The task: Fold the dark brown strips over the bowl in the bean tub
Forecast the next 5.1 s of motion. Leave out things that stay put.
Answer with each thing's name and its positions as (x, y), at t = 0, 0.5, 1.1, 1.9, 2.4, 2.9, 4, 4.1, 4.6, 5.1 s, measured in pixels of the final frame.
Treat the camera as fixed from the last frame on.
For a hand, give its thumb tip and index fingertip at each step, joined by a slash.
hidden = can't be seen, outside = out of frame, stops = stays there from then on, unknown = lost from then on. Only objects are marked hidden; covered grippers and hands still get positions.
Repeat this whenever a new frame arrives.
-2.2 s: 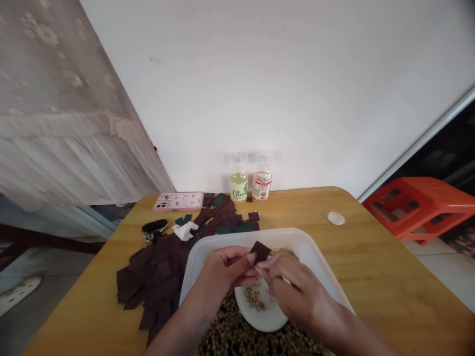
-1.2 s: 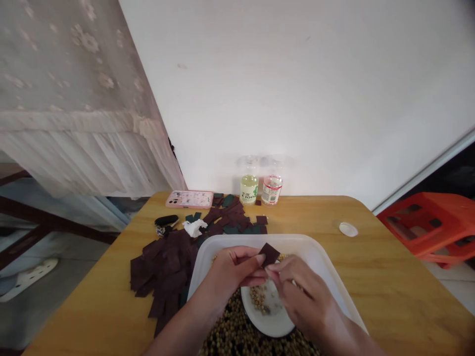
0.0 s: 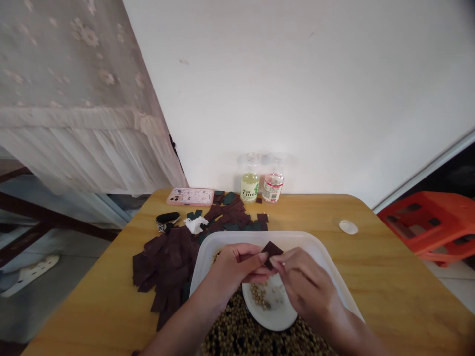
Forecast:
left hand: (273, 254)/(274, 258) (275, 261)/(267, 265) stops
right hand: (284, 265)/(289, 286) (284, 258)/(308, 284) (282, 271)/(278, 284) (284, 266)/(283, 282) (285, 262)/(285, 274) (281, 274)/(284, 292) (282, 273)/(287, 296) (282, 273)/(288, 297) (284, 271)/(291, 296) (285, 270)/(289, 292)

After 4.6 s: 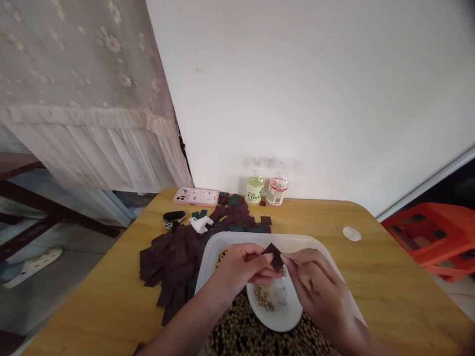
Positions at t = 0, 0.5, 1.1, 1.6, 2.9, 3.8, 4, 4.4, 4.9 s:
right hand: (288, 271)/(295, 294) (290, 270)/(293, 291) (291, 267)/(294, 284) (290, 267)/(296, 288) (291, 263)/(303, 289) (287, 268)/(290, 289) (288, 266)/(291, 287) (284, 273)/(289, 296) (288, 270)/(293, 293)

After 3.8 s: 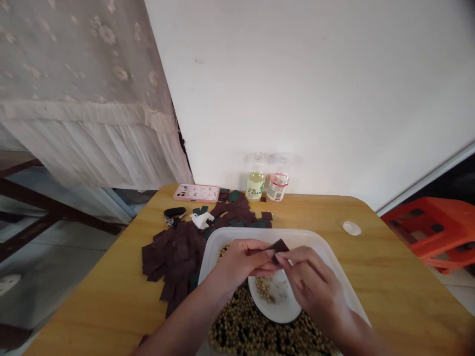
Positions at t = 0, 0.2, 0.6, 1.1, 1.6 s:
right hand: (288, 262)/(291, 281) (289, 259)/(292, 279) (285, 267)/(290, 288) (289, 264)/(295, 286) (299, 254)/(310, 279)

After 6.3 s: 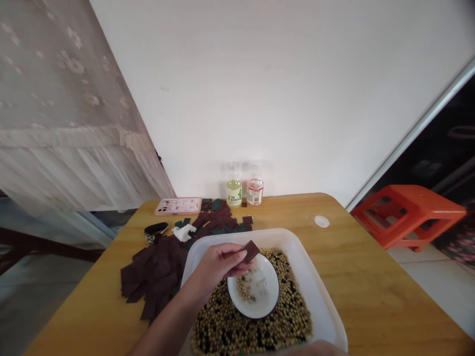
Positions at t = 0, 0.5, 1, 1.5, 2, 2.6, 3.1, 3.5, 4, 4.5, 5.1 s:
dark brown fabric strip: (250, 251) (248, 248) (247, 247) (248, 250) (248, 253) (254, 262) stops

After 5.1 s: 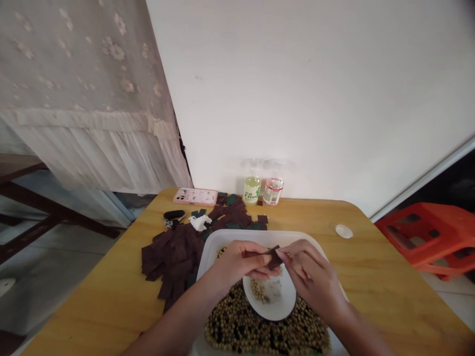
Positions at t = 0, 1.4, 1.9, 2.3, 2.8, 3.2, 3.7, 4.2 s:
right hand: (287, 258)/(300, 283) (287, 258)/(296, 282) (287, 262)/(294, 284) (284, 257)/(291, 271) (286, 256)/(290, 267) (285, 258)/(291, 274) (284, 259)/(291, 277) (292, 250)/(306, 272)

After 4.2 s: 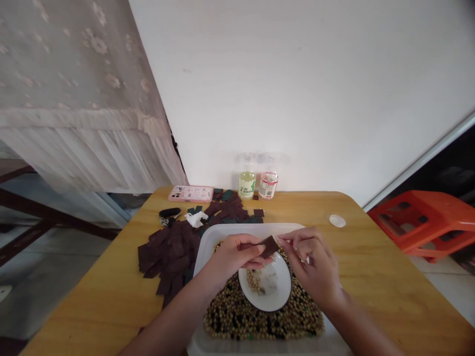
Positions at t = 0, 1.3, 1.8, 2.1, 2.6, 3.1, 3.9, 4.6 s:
right hand: (285, 241)/(298, 260) (278, 248)/(287, 265) (276, 253)/(276, 264) (277, 253)/(278, 265) (279, 252)/(287, 271) (278, 252)/(286, 272) (278, 252)/(280, 266) (275, 254)/(278, 271)

